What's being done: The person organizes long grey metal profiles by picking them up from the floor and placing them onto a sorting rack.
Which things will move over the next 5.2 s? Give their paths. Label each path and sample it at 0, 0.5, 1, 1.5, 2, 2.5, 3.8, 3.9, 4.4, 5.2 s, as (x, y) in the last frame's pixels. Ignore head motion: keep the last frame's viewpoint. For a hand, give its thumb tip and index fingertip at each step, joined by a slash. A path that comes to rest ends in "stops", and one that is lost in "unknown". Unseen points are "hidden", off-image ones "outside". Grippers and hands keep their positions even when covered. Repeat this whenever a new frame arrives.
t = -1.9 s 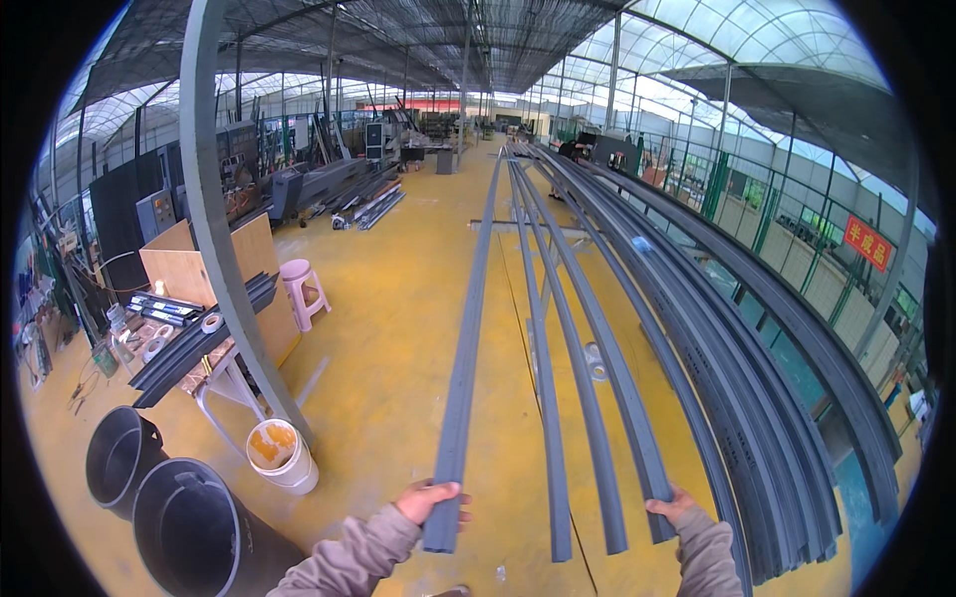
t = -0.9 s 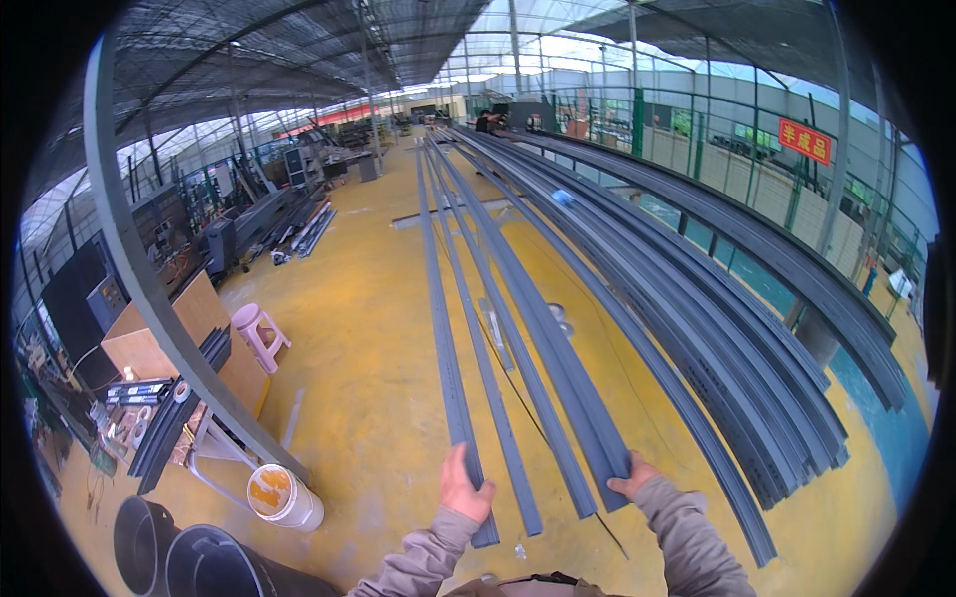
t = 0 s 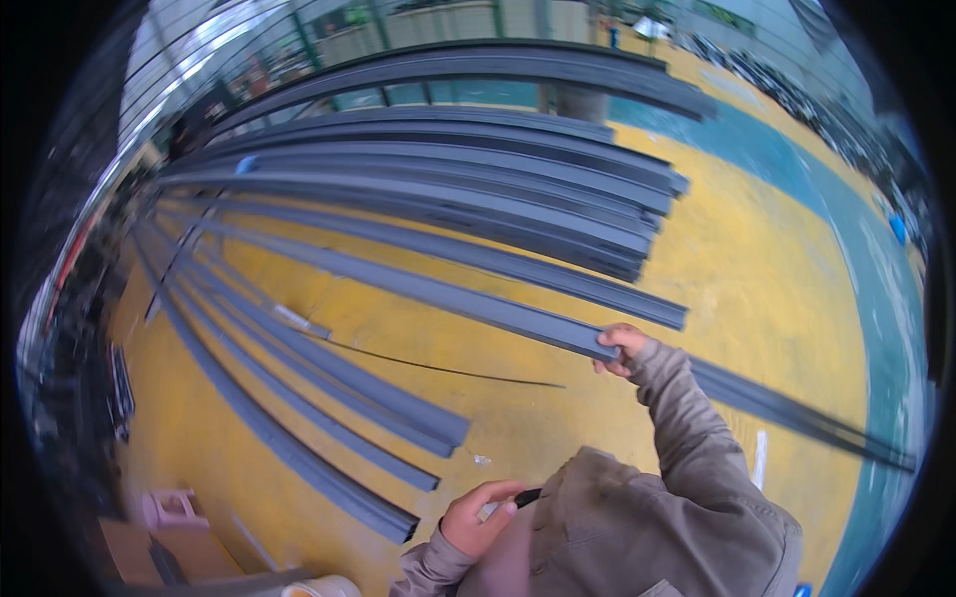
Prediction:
long grey metal profile: (411, 287) (466, 302) stops
long black strip: hidden (751, 389) (751, 389) (703, 392) (724, 427) (708, 417) (737, 414) stops
left hand: (511, 508)/(517, 487) (634, 430)/(627, 431) (679, 414)/(676, 406) (678, 382)/(674, 378) (715, 408)/(702, 398) (696, 366)/(691, 368) (693, 349)/(668, 335) (694, 348)/(671, 334) (693, 350)/(673, 336) (681, 343)/(667, 329)
right hand: (604, 335)/(598, 351) (659, 452)/(652, 450) (717, 407)/(713, 410) (683, 373)/(683, 371) (739, 412)/(739, 409) (756, 414)/(757, 424) (770, 402)/(774, 415) (770, 403)/(774, 415) (766, 407)/(770, 420) (783, 398)/(789, 411)

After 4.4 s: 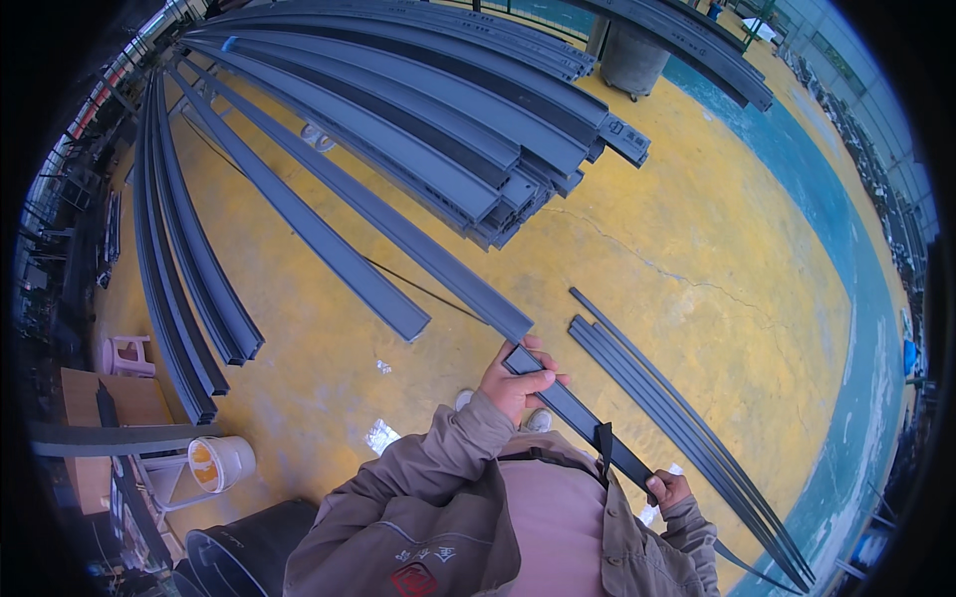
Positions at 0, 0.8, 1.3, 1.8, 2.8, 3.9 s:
long grey metal profile: (385, 216) (385, 216) (358, 209) (366, 210) (349, 223) (349, 223)
long black strip: (624, 458) (628, 457) (605, 429) (619, 434) (567, 380) (562, 404)
left hand: (550, 376)/(538, 344) (539, 359)/(536, 331) (494, 303)/(497, 302) (491, 304)/(496, 301) (400, 316)/(403, 293) (394, 299)/(400, 292)
right hand: (648, 479)/(649, 493) (666, 488)/(669, 503) (651, 489)/(657, 493) (718, 516)/(714, 522) (632, 451)/(639, 456) (646, 478)/(647, 481)

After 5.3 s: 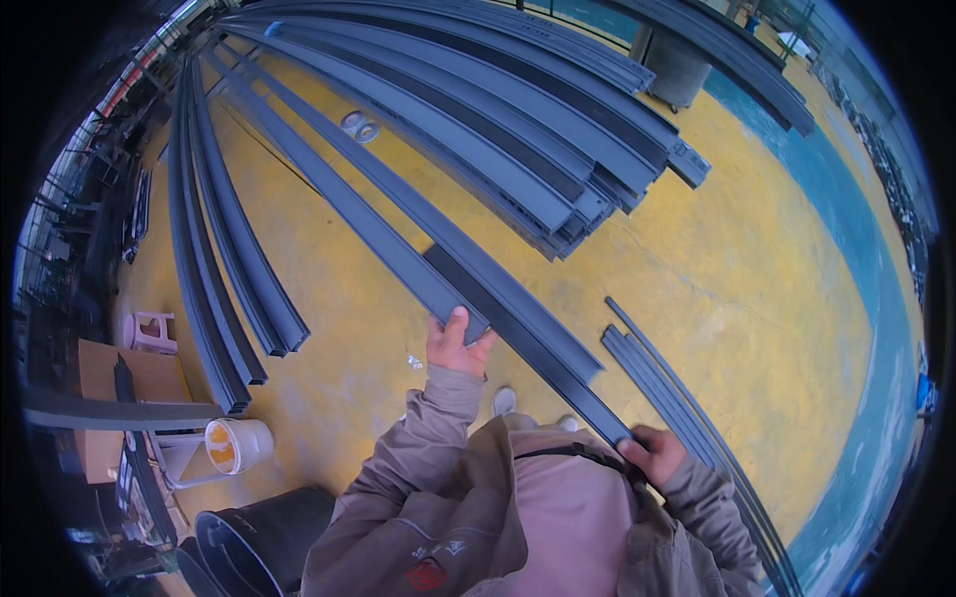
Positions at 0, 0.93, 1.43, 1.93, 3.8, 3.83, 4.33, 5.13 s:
long grey metal profile: (358, 216) (321, 233) (308, 245) (290, 226) (284, 213) (290, 222) (338, 229) (326, 211)
long black strip: (560, 381) (472, 356) (451, 319) (449, 272) (428, 248) (438, 259) (444, 312) (462, 310)
left hand: (460, 311)/(454, 292) (404, 318)/(408, 295) (408, 320)/(418, 291) (421, 318)/(431, 288) (445, 325)/(456, 293) (442, 325)/(452, 293) (435, 339)/(444, 304) (451, 344)/(459, 306)
right hand: (623, 447)/(628, 454) (584, 476)/(602, 464) (584, 474)/(594, 451) (629, 498)/(642, 470) (578, 444)/(599, 409) (598, 462)/(616, 429) (550, 435)/(563, 409) (670, 538)/(677, 533)

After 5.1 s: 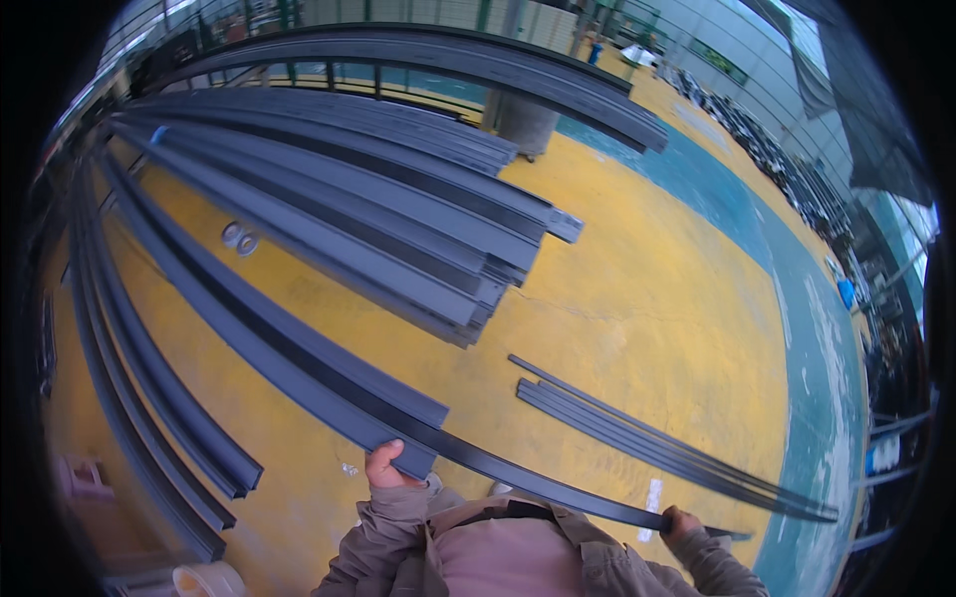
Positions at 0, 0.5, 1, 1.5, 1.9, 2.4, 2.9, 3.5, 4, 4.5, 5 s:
long grey metal profile: (246, 351) (238, 346) (238, 357) (256, 374) (253, 364) (254, 364) (253, 366) (255, 361) (239, 355) (209, 331) (227, 280)
long grey metal profile: (276, 316) (276, 316) (276, 316) (276, 316) (276, 316) (276, 316) (276, 316) (276, 316) (276, 316) (232, 302) (274, 239)
long black strip: (381, 410) (370, 401) (353, 386) (347, 383) (345, 397) (381, 438) (368, 421) (291, 363) (264, 347) (222, 317) (247, 249)
left hand: (392, 447)/(386, 411) (387, 440)/(382, 406) (380, 440)/(373, 407) (381, 446)/(376, 413) (384, 446)/(381, 417) (355, 442)/(358, 412) (348, 439)/(349, 410) (360, 443)/(361, 410) (370, 441)/(378, 414) (362, 419)/(360, 402) (394, 354)/(410, 316)
right hand: (657, 526)/(660, 518) (642, 522)/(645, 511) (596, 511)/(600, 492) (535, 502)/(537, 469) (510, 485)/(511, 467) (691, 532)/(693, 523) (539, 505)/(538, 479) (434, 469)/(430, 441) (464, 399)/(435, 403) (388, 389)/(384, 380) (416, 308)/(430, 261)

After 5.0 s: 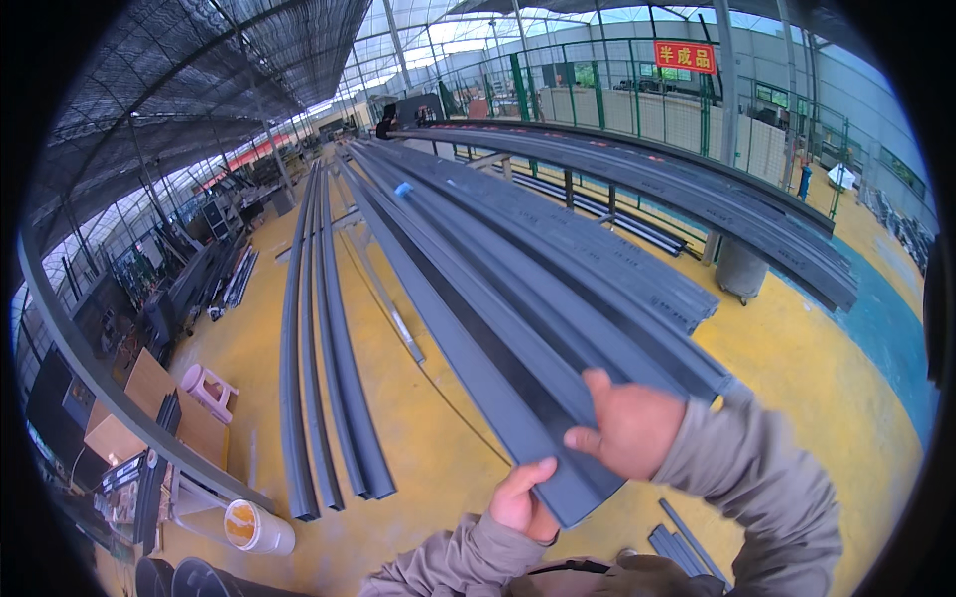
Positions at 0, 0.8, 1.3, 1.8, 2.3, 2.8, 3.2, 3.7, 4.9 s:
long grey metal profile: (456, 358) (678, 269) (649, 307) (649, 330) (614, 329) (630, 322) (572, 325) (558, 304) (567, 300)
long grey metal profile: (500, 340) (713, 242) (693, 286) (700, 304) (659, 308) (670, 300) (605, 317) (592, 295) (615, 288)
long black strip: (478, 343) (687, 256) (663, 299) (668, 318) (632, 317) (646, 310) (585, 320) (572, 299) (589, 294)
left hand: (553, 460)/(581, 437) (802, 346)/(795, 351) (785, 405)/(775, 408) (789, 431)/(783, 421) (767, 454)/(751, 446) (784, 418)/(735, 398) (714, 424)/(636, 397) (703, 406)/(625, 378) (731, 371)/(669, 324)
right hand: (583, 434)/(609, 403) (809, 314)/(807, 323) (785, 384)/(776, 389) (790, 407)/(776, 404) (775, 426)/(754, 429) (791, 399)/(766, 403) (680, 461)/(666, 482) (676, 443)/(662, 465) (710, 392)/(696, 424)

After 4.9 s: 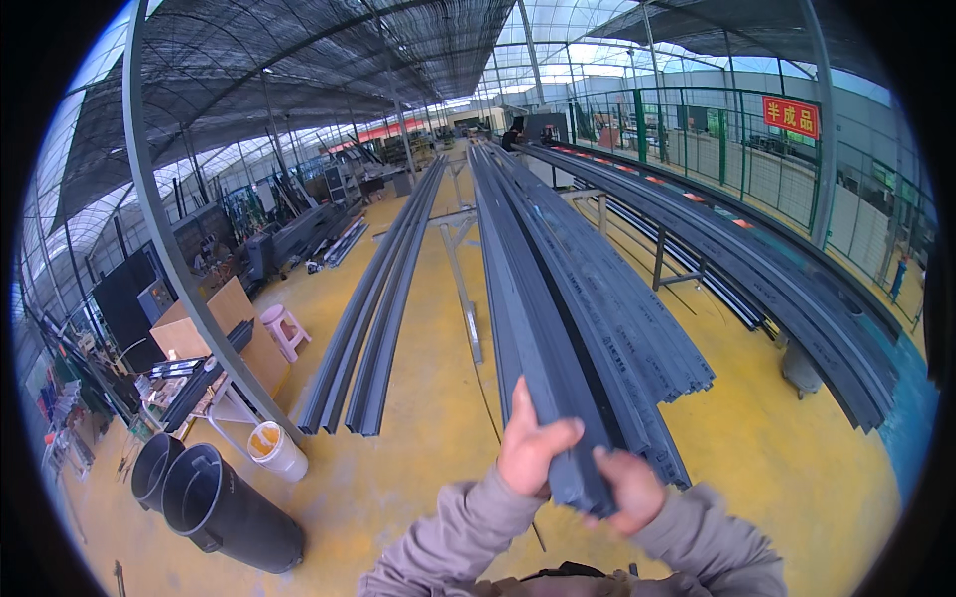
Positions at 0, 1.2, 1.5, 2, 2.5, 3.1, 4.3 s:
long grey metal profile: (526, 328) (523, 321) (514, 325) (502, 341) stops
long grey metal profile: (559, 328) (565, 318) (549, 319) (530, 332) stops
long black strip: (544, 328) (545, 319) (533, 322) (518, 336) stops
long grey metal profile: (384, 325) (384, 325) (384, 325) (384, 325) (384, 325) (383, 332) (409, 353)
left hand: (585, 423)/(559, 366) (539, 396)/(538, 363) (514, 399)/(502, 377) (421, 470)/(424, 462) (333, 446)/(348, 449) (350, 406)/(380, 400) (360, 413)/(341, 389)
right hand: (603, 446)/(577, 469) (598, 416)/(588, 406) (574, 417)/(570, 401) (624, 563)/(623, 558) (571, 580)/(573, 578) (479, 541)/(486, 531) (426, 504)/(443, 499)

